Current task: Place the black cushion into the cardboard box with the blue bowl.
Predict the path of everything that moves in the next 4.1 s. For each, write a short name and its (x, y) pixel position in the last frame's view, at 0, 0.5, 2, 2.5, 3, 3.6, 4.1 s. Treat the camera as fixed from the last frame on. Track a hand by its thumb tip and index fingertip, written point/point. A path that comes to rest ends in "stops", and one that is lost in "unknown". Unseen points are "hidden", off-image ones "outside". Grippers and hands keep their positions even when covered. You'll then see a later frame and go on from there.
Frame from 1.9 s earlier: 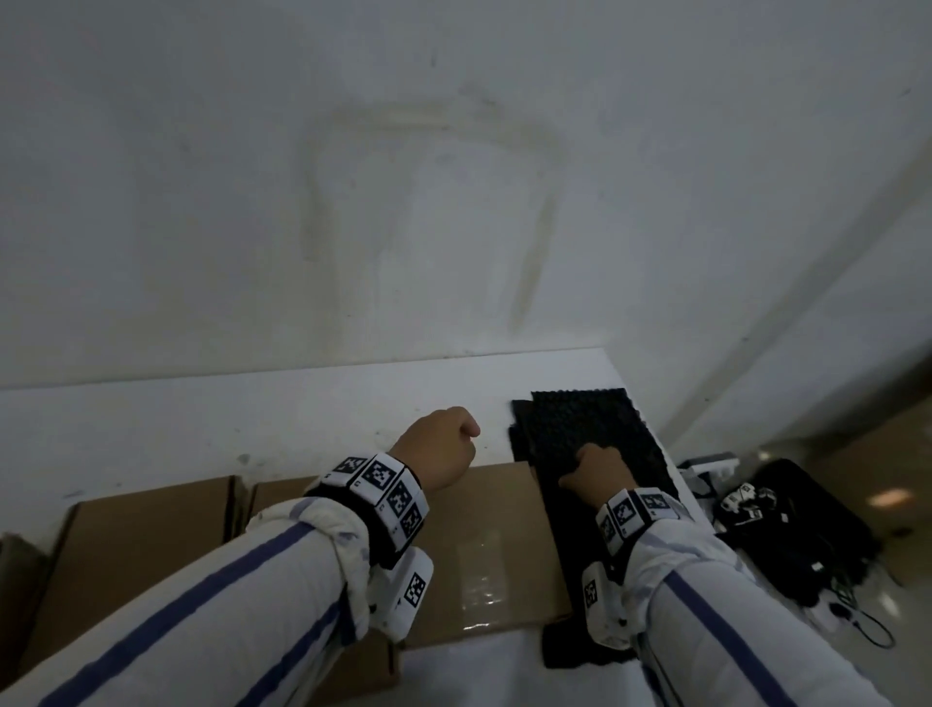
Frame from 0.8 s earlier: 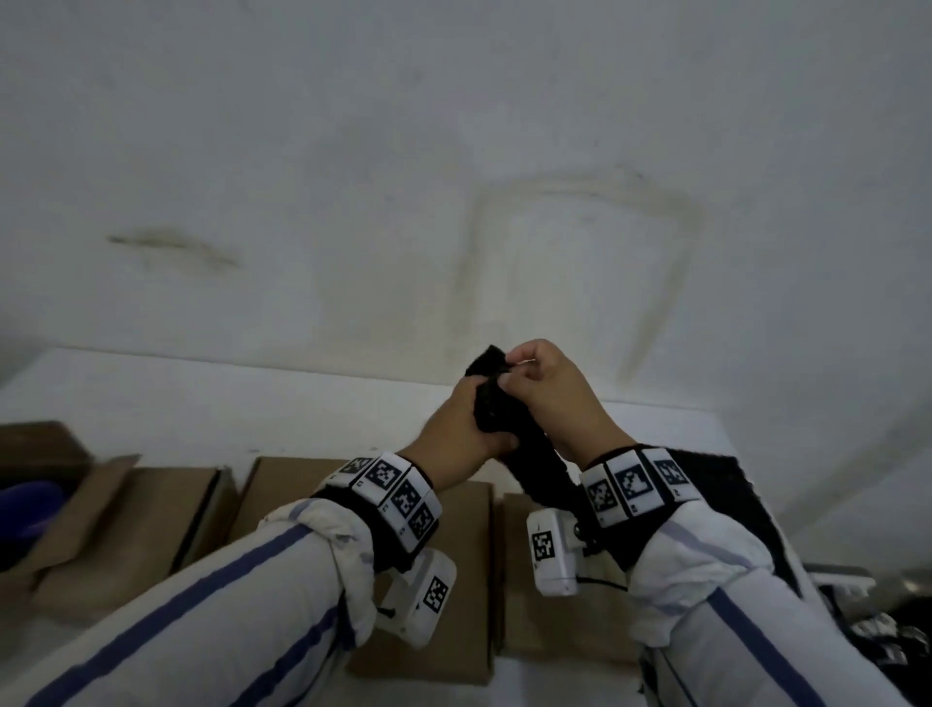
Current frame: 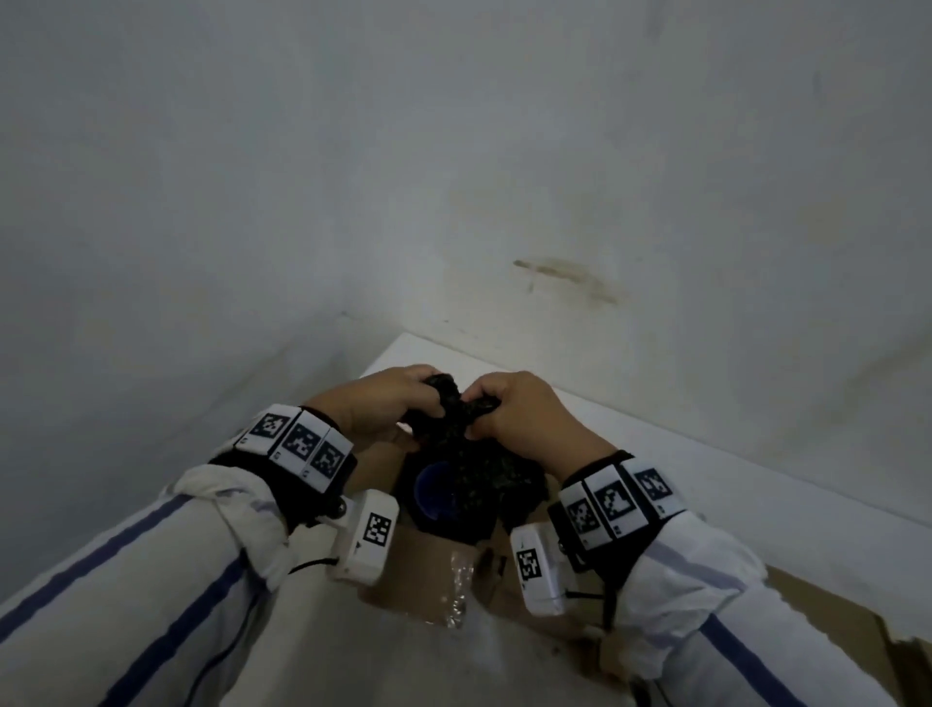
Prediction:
black bubble wrap sheet: (473, 459) (441, 471) (454, 489) (459, 488) (464, 487) (481, 484) (481, 484)
left hand: (449, 412)/(454, 404) (418, 452)/(423, 441) (425, 464)/(425, 457) unknown
right hand: (467, 432)/(455, 405) (454, 455)/(441, 438) (466, 451)/(466, 443) unknown

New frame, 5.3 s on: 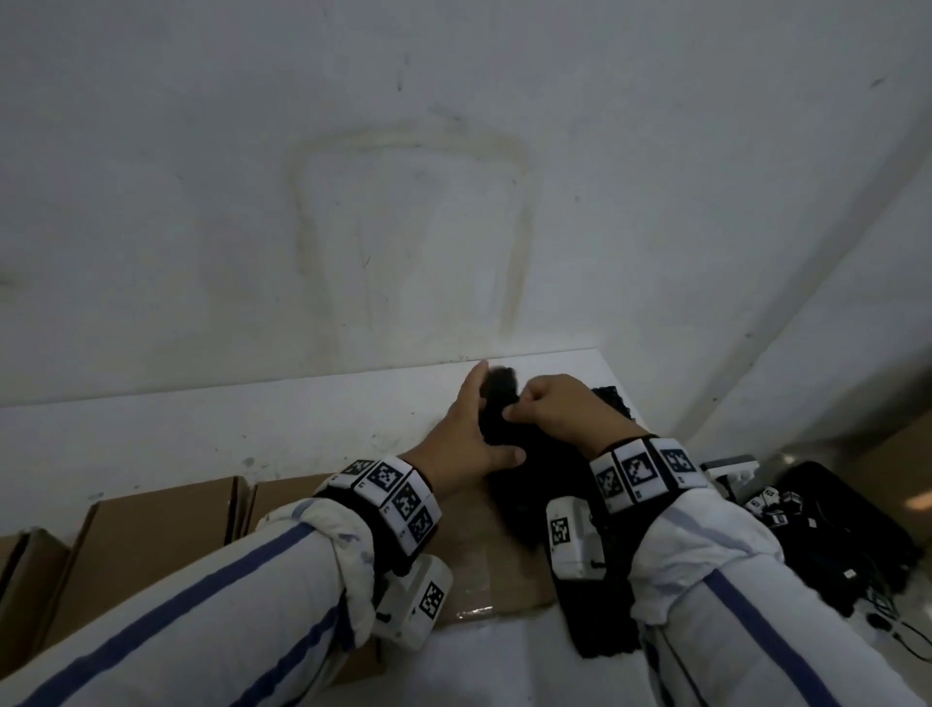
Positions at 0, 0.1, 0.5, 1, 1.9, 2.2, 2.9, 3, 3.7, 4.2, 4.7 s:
black bubble wrap sheet: (532, 466) (499, 465) (193, 449) outside outside outside outside outside outside stops
black bubble wrap sheet: (600, 561) (600, 561) (600, 561) (600, 561) (600, 561) (600, 561) (600, 561) (600, 561) (600, 561) (600, 561) (580, 498)
left hand: (528, 452)/(487, 364) (508, 450)/(497, 382) (180, 417)/(185, 398) outside outside outside outside outside (195, 482)/(222, 479) (465, 466)/(481, 465) (490, 468)/(497, 468)
right hand: (503, 411)/(523, 414) (467, 400)/(490, 406) (194, 460)/(191, 394) outside outside outside outside outside (241, 470)/(228, 475) (572, 479)/(577, 458) (591, 487)/(587, 495)

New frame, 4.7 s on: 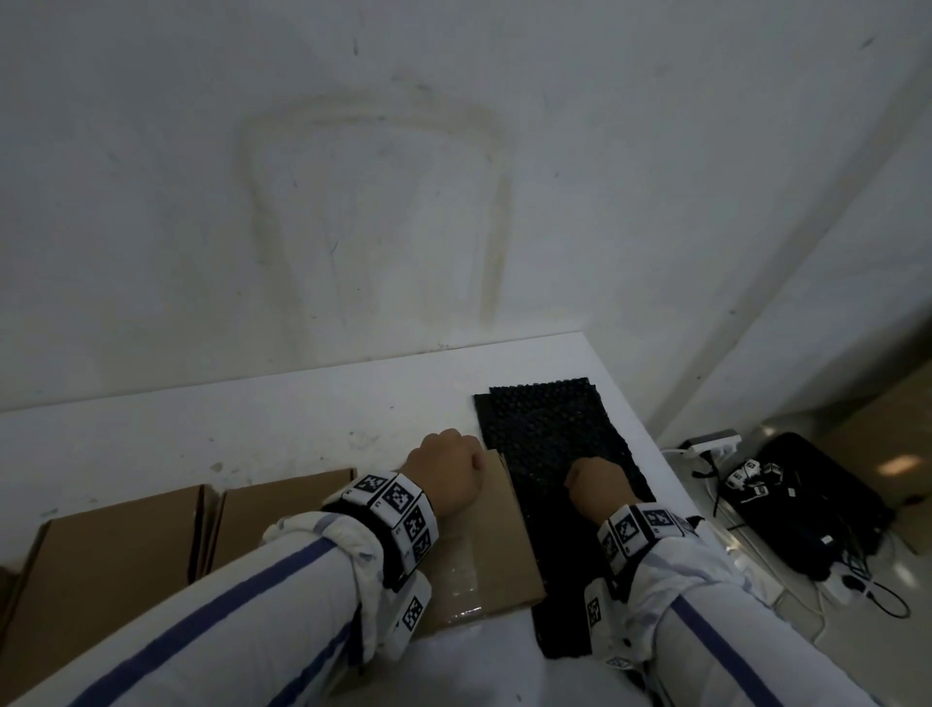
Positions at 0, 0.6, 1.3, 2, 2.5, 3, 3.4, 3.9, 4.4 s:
black bubble wrap sheet: (565, 496) (386, 456) outside outside outside outside outside outside outside
left hand: (472, 463)/(480, 463) (425, 410)/(398, 368) outside outside unknown
right hand: (577, 477)/(573, 484) (416, 393)/(405, 360) outside outside outside outside outside outside outside

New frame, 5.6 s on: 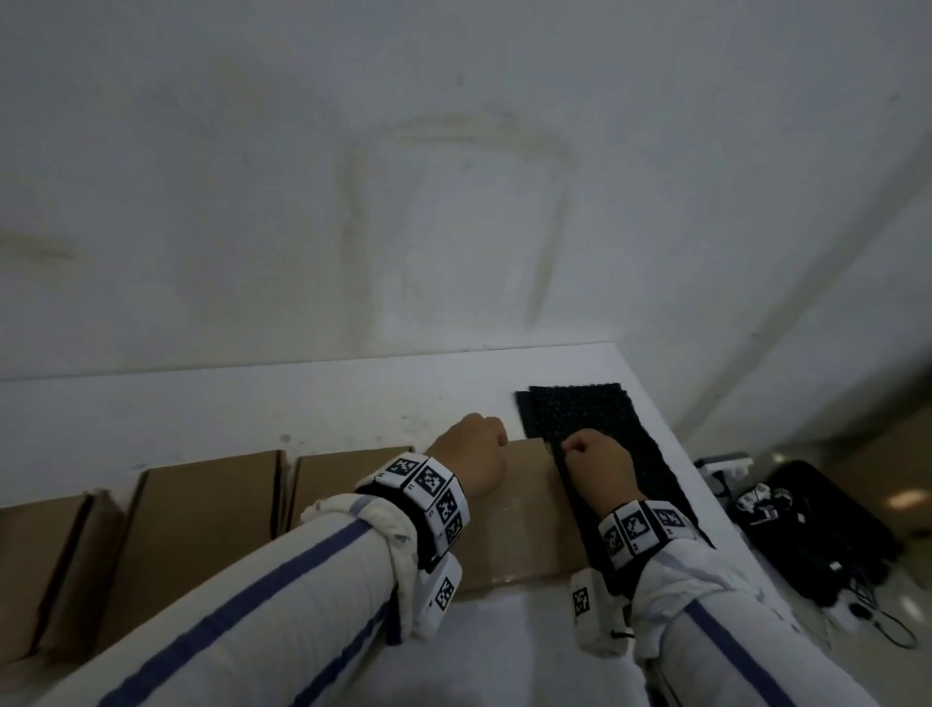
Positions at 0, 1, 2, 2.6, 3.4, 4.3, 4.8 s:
black bubble wrap sheet: (612, 466) (593, 469) (78, 463) outside outside outside outside
left hand: (491, 447)/(501, 441) (583, 431)/(562, 449) outside outside outside outside outside
right hand: (577, 451)/(561, 451) (568, 426)/(583, 432) (159, 399)/(133, 373) outside outside outside outside

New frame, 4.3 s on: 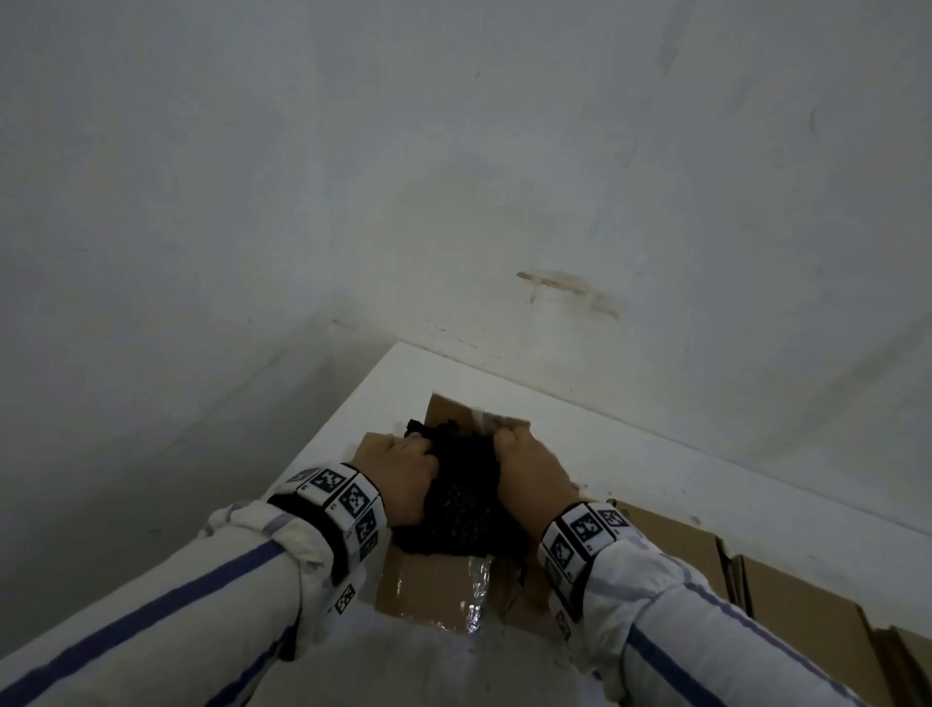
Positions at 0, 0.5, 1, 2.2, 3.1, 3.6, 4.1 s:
left hand: (421, 497)/(432, 465) (425, 486)/(437, 463) (431, 496)/(435, 474) (430, 488)/(448, 458) (802, 577)/(793, 575) outside outside
right hand: (505, 457)/(495, 443) (493, 507)/(498, 489) (487, 515)/(495, 490) (488, 517)/(485, 487) (833, 581)/(804, 564) outside outside

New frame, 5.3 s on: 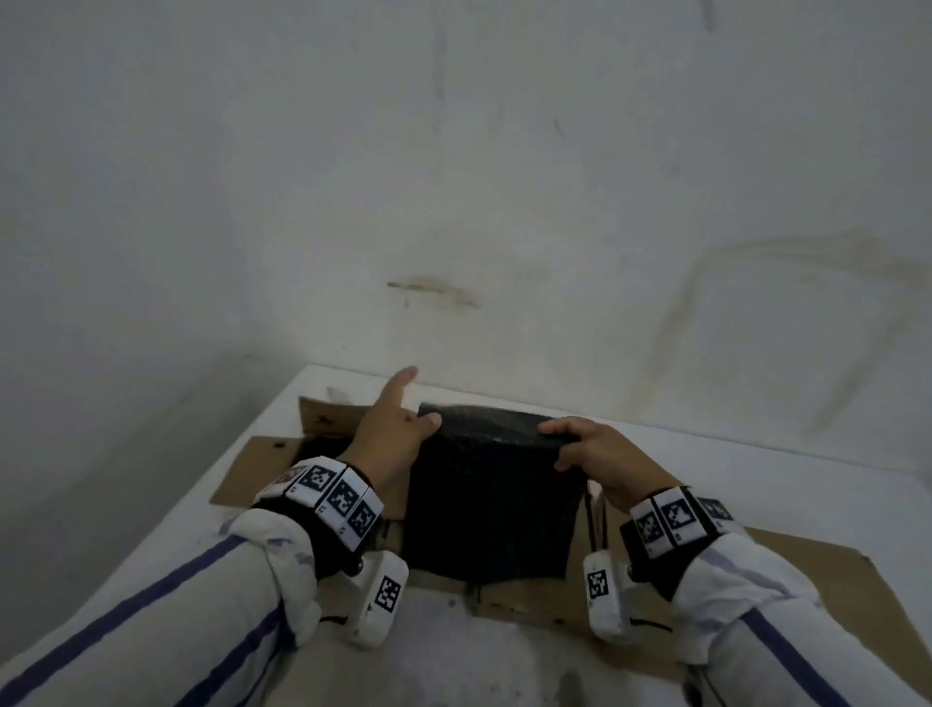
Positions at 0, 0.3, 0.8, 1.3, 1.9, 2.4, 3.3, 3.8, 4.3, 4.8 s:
black bubble wrap sheet: (492, 493) (434, 494) (347, 458) (348, 422) (310, 468) (321, 472) (327, 469) (322, 472) stops
left hand: (441, 414)/(422, 378) (397, 465)/(385, 448) (324, 420)/(338, 419) (287, 459)/(286, 463) (269, 488)/(271, 457) (297, 504)/(317, 473) (309, 484)/(329, 456) (311, 477)/(332, 450) (312, 497)/(339, 446) (299, 497)/(338, 440)
right hand: (557, 468)/(535, 439) (467, 430)/(465, 426) (399, 453)/(414, 444) (395, 443)/(393, 432) (354, 484)/(370, 485) (359, 476)/(366, 459) (354, 498)/(366, 459) (350, 486)/(358, 457) (332, 502)/(352, 452) (357, 481)/(363, 460)

